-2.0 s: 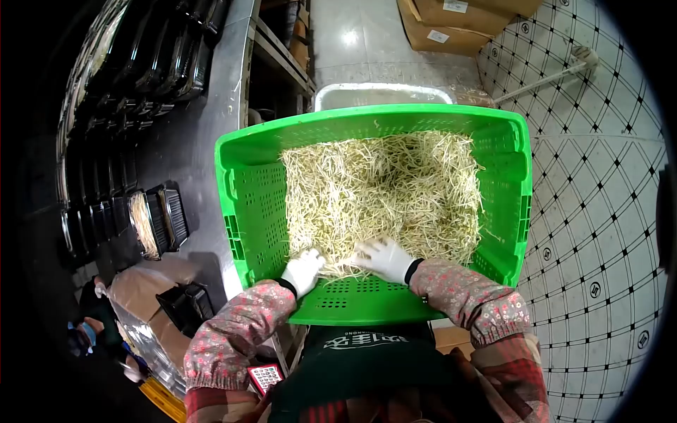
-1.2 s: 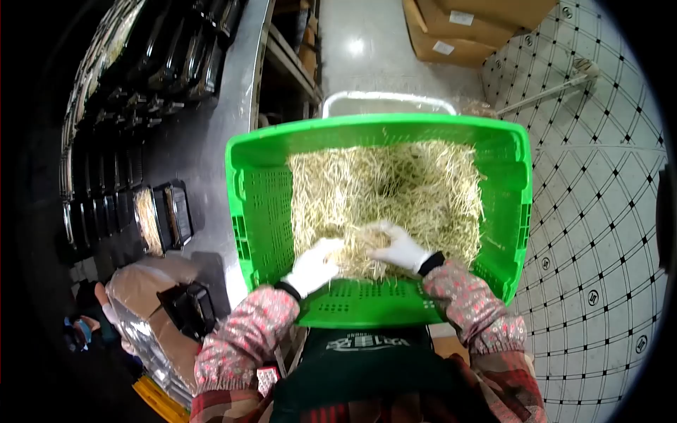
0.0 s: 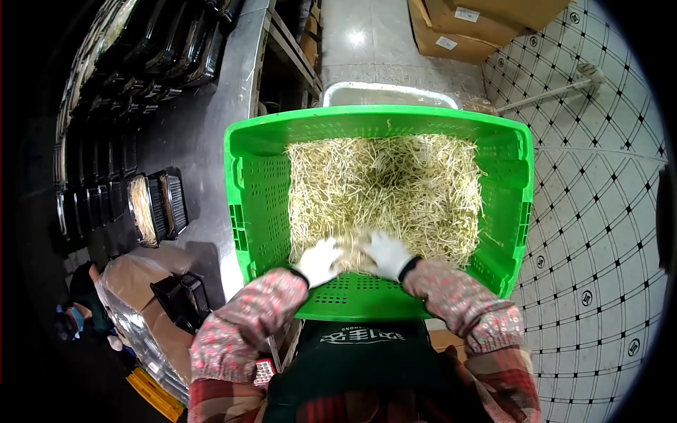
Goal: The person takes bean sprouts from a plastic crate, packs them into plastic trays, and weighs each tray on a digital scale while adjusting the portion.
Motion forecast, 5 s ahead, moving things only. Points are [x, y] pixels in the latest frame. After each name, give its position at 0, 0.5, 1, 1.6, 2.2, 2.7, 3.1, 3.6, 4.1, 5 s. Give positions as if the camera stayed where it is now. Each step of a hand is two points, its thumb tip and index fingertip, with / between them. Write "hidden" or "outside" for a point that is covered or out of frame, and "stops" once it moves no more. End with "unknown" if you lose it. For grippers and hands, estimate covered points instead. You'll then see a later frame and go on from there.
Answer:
black plastic tray: [178, 301] [178, 301] [178, 301] [178, 301] [178, 301] [178, 301] [178, 301] [181, 297] [193, 301] [194, 301]
handful of bean sprouts: hidden hidden hidden hidden [355, 246] [368, 224] [359, 226] [334, 223] [143, 345] [191, 313]
left hand: [337, 267]/[344, 253] [339, 257]/[335, 229] [323, 241]/[307, 225] [316, 198]/[297, 176] [341, 263]/[339, 220] [341, 255]/[353, 225] [218, 305]/[212, 292] [191, 334]/[192, 333] [193, 335]/[185, 333] [195, 350]/[188, 347]
right hand: [367, 269]/[358, 240] [355, 258]/[354, 230] [376, 236]/[388, 209] [349, 184]/[351, 164] [369, 258]/[363, 222] [372, 236]/[373, 204] [363, 242]/[371, 202] [337, 245]/[332, 221] [153, 359]/[132, 338] [162, 321]/[161, 316]

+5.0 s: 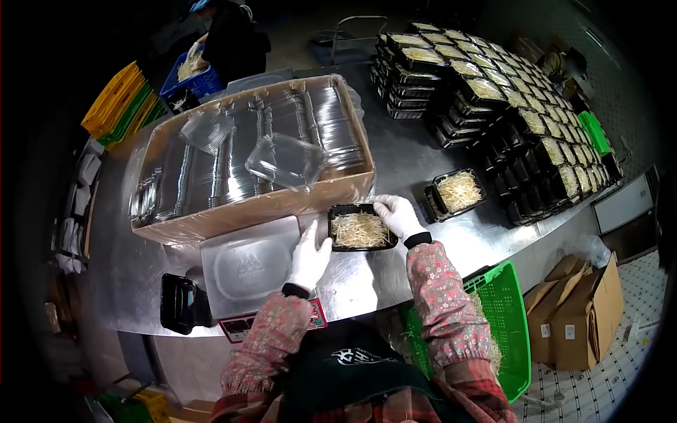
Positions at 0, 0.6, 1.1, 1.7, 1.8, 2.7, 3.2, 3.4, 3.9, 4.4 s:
black plastic tray: [178, 302] [177, 303] [273, 227] [362, 213] stops
left hand: [327, 241]/[314, 223] [192, 312]/[187, 307] [280, 270]/[279, 267] [468, 341]/[482, 329] [451, 366]/[468, 356] [438, 396]/[454, 370] [476, 355]/[480, 333] [464, 329]/[469, 314] [489, 325]/[498, 309] [462, 332]/[476, 321]
right hand: [375, 206]/[372, 200] [378, 210]/[376, 194] [437, 272]/[434, 261] [486, 383]/[496, 379] [471, 390]/[489, 381] [457, 384]/[467, 383] [485, 358]/[484, 345] [481, 348]/[490, 335] [508, 345]/[512, 336] [475, 380]/[486, 368]

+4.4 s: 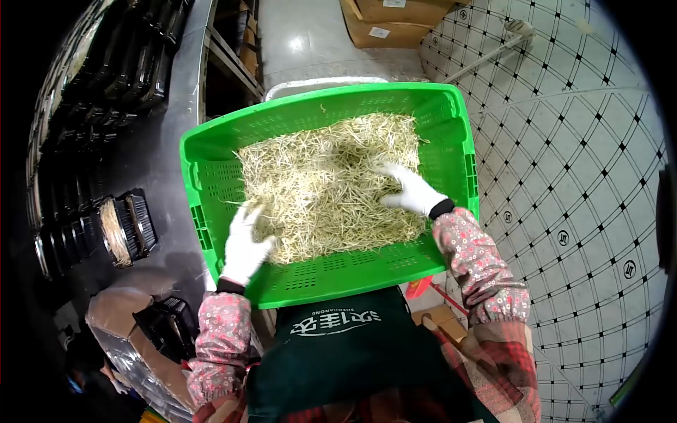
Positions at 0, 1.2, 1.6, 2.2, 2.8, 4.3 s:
handful of bean sprouts: hidden hidden hidden [296, 206] [297, 227] [305, 247]
left hand: [274, 239]/[266, 207] [354, 236]/[361, 200] [347, 232]/[358, 203] [279, 223]/[272, 208] [280, 225]/[272, 210] [306, 267]/[293, 232]
right hand: [382, 204]/[375, 170] [382, 221]/[361, 191] [381, 210]/[365, 177] [316, 212]/[309, 178] [308, 223]/[301, 204] [323, 261]/[308, 229]

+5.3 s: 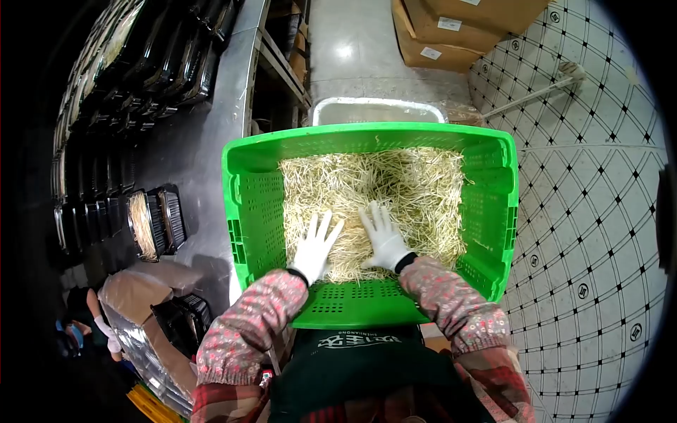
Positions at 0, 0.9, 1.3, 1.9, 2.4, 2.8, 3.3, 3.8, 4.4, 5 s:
handful of bean sprouts: [350, 243] [356, 218] [343, 232] [350, 207] [317, 203] [148, 352] [178, 352] [182, 331] [181, 336] [181, 336]
left hand: [324, 261]/[342, 221] [317, 249]/[325, 216] [264, 291]/[252, 275] [192, 367]/[188, 365] [187, 343]/[185, 343] [187, 353]/[179, 351] [190, 356]/[184, 352] [192, 339]/[175, 326] outside [265, 415]/[265, 419]
right hand: [366, 268]/[362, 208] [373, 226]/[373, 191] [347, 252]/[352, 203] [360, 225]/[366, 190] [328, 229]/[316, 204] [165, 371]/[143, 344] [177, 347]/[156, 344] [183, 343]/[173, 326] [337, 195]/[331, 186] [374, 208]/[369, 202]

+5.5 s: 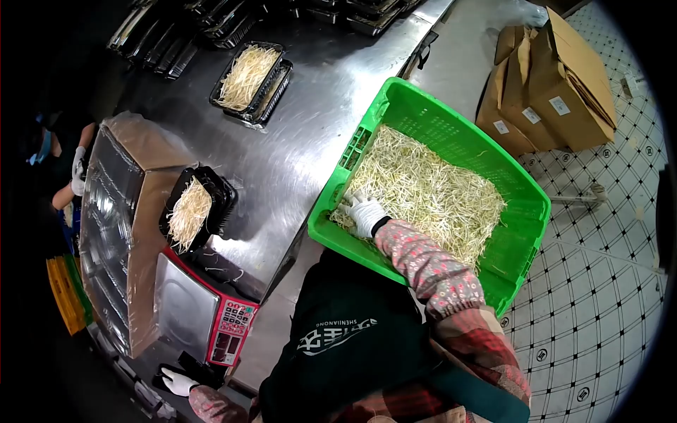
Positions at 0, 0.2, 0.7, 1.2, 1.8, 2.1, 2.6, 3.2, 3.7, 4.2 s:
black plastic tray: [171, 379] [127, 330] [179, 208] [329, 105] [329, 105] [343, 64] [357, 58] [354, 42] [279, 137] [279, 137]
left hand: [162, 368]/[163, 375] [142, 328]/[133, 328] [185, 226]/[168, 199] [265, 176]/[271, 152] [359, 88]/[321, 56] [346, 92]/[320, 62] [366, 76]/[356, 38] [365, 59]/[361, 17] [285, 175]/[239, 157] [383, 220]/[375, 172]
right hand: [353, 231]/[342, 205] [371, 215]/[364, 208] [411, 193]/[418, 170] [403, 243]/[396, 232] [404, 235]/[408, 218] [431, 187]/[432, 184] [419, 160]/[429, 150] [376, 151]/[386, 128] [381, 193]/[375, 187] [384, 255]/[378, 244]

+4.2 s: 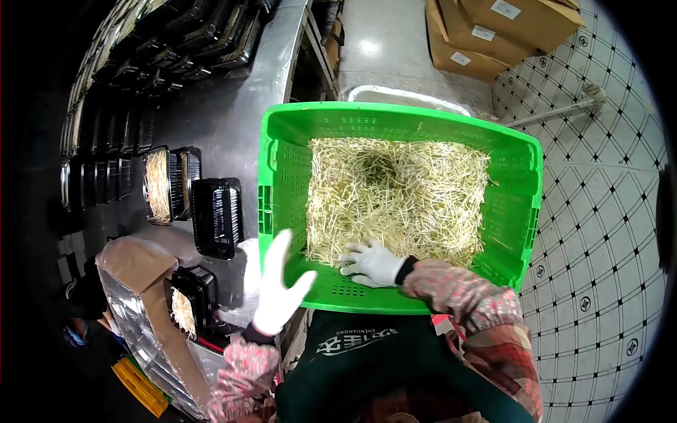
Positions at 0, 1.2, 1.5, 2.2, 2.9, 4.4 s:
black plastic tray: [217, 217] [217, 217] [217, 217] [217, 217] [217, 217] [222, 238]
handful of bean sprouts: hidden [365, 230] [364, 238] [366, 230] [380, 231] [160, 247]
left hand: [312, 276]/[283, 233] [359, 246]/[353, 210] [343, 246]/[335, 217] [357, 203]/[350, 178] [330, 257]/[332, 239] [219, 259]/[208, 249]
right hand: [356, 281]/[346, 272] [371, 244]/[370, 217] [388, 250]/[389, 221] [372, 197]/[380, 176] [406, 231]/[402, 219] [187, 249]/[168, 218]

